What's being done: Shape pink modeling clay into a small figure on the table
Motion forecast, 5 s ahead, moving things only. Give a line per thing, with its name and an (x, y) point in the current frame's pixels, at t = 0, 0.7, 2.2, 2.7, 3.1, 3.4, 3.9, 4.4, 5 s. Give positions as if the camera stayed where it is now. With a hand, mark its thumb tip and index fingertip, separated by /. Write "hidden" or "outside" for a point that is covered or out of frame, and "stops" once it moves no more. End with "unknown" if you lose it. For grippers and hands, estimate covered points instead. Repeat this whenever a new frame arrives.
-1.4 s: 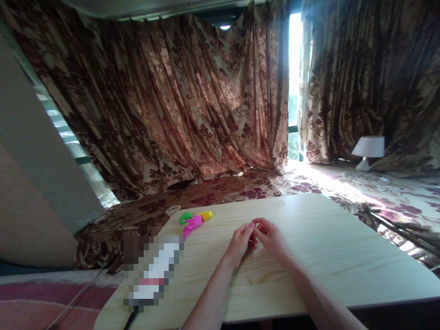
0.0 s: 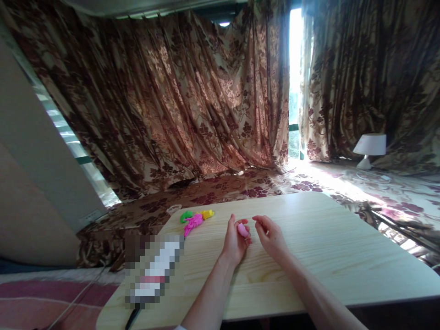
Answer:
light pink clay lump: (243, 230) (239, 231) hidden hidden hidden (254, 254) (259, 255) (263, 249) (269, 250)
left hand: (239, 217)/(245, 223) (240, 216)/(240, 229) (249, 219)/(260, 214) (243, 224)/(253, 213) (240, 232)/(247, 221) (251, 241)/(256, 226) (250, 245)/(257, 243) (261, 249)/(266, 248) (266, 250)/(273, 255)
right hand: (258, 224)/(253, 220) (261, 222)/(254, 221) (251, 234)/(250, 215) (242, 246)/(239, 219) (237, 261)/(230, 234) (256, 228)/(249, 214) (264, 266)/(257, 249) (268, 259)/(265, 262) (275, 246)/(268, 250)

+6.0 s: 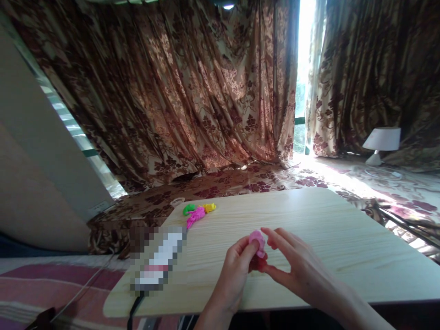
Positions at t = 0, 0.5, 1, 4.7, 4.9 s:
light pink clay lump: (258, 243) (269, 249) (264, 248) hidden hidden
left hand: (260, 241)/(268, 249) (273, 254)/(277, 240) (270, 247)/(277, 243) (234, 242)/(245, 221) (225, 230)/(242, 213)
right hand: (266, 263)/(261, 232) (270, 253)/(266, 255) (268, 241)/(264, 247) (235, 254)/(224, 223) (222, 279)/(206, 258)

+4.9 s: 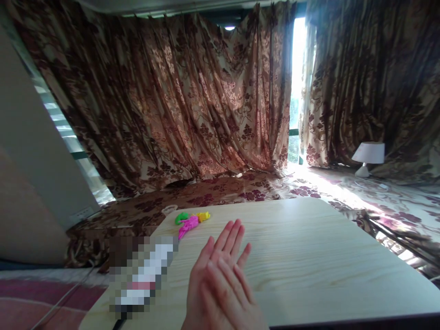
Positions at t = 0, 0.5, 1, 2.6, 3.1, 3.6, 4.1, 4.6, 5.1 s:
left hand: (221, 242)/(238, 224) (225, 244)/(240, 224) (228, 250)/(247, 231) (221, 246)/(239, 227) (226, 246)/(243, 227) unknown
right hand: (216, 296)/(201, 272) (206, 293)/(199, 263) (209, 288)/(206, 250) (218, 300)/(209, 269) (210, 296)/(199, 271) (214, 288)/(205, 257) (225, 282)/(219, 242) (230, 273)/(223, 238) (229, 278)/(222, 243)

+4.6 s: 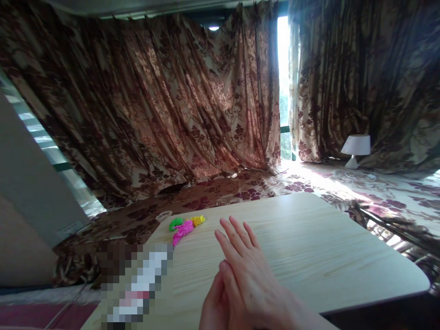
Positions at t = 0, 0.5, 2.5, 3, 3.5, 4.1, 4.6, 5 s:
light pink clay lump: hidden hidden hidden (234, 273) (243, 274) (242, 277) (243, 282) (247, 279)
left hand: (224, 257)/(237, 233) (223, 258)/(237, 239) (203, 249)/(226, 229) (236, 268)/(243, 270) (240, 271)/(246, 271) (240, 269)/(247, 276) (250, 277)/(254, 285) (244, 272)/(250, 290)
right hand: (220, 277)/(212, 242) (219, 282)/(212, 247) (216, 306)/(205, 276) (246, 280)/(234, 261) (248, 281)/(239, 277) (242, 288)/(241, 280) (245, 290)/(241, 283) (243, 292)/(249, 292)

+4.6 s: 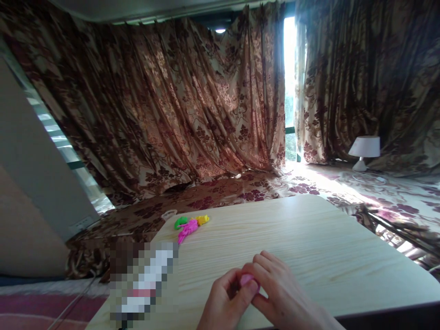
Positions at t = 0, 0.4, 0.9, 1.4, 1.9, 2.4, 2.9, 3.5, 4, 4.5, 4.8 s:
light pink clay lump: (248, 281) (252, 279) (254, 284) (248, 281) (248, 282) (249, 279) (247, 279) (253, 273) (250, 273) (252, 281) (236, 281)
left hand: (255, 277)/(259, 286) (249, 272)/(255, 290) (249, 277)/(257, 286) (245, 268)/(255, 286) (242, 268)/(254, 294) (248, 268)/(254, 286) (244, 264)/(252, 292) (246, 266)/(257, 288) (244, 265)/(259, 290) (241, 268)/(258, 298) (236, 267)/(253, 291)
right hand: (249, 290)/(246, 283) (247, 292)/(254, 292) (248, 295)/(252, 293) (248, 296)/(249, 292) (248, 295)/(253, 294) (246, 294)/(245, 273) (245, 292)/(252, 288) (249, 281)/(253, 287) (250, 281)/(253, 286) (251, 289)/(253, 293) (244, 294)/(242, 294)

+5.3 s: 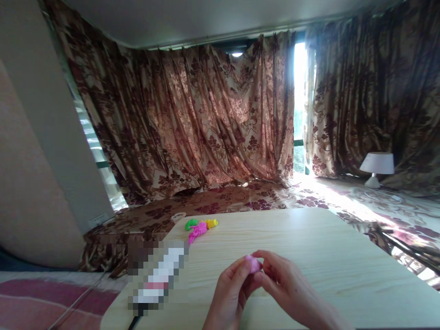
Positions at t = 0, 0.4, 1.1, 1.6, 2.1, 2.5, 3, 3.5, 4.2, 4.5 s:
light pink clay lump: (254, 265) (261, 264) (257, 260) (255, 259) (264, 261) (263, 260) (262, 270) (255, 263) hidden hidden
left hand: (251, 260)/(261, 264) (261, 262)/(265, 255) (253, 260)/(258, 260) (256, 258)/(261, 269) (257, 258)/(262, 260) (268, 267)/(267, 250) (261, 266)/(270, 270) (252, 252)/(262, 253) (237, 247)/(243, 273) (242, 248)/(265, 250)
right hand: (258, 277)/(254, 265) (261, 262)/(259, 262) (260, 272)/(254, 248) (262, 267)/(256, 254) (269, 249)/(268, 270) (270, 249)/(264, 262) (268, 270)/(260, 268) (263, 263)/(253, 258) (264, 281)/(250, 266) (263, 264)/(251, 252)

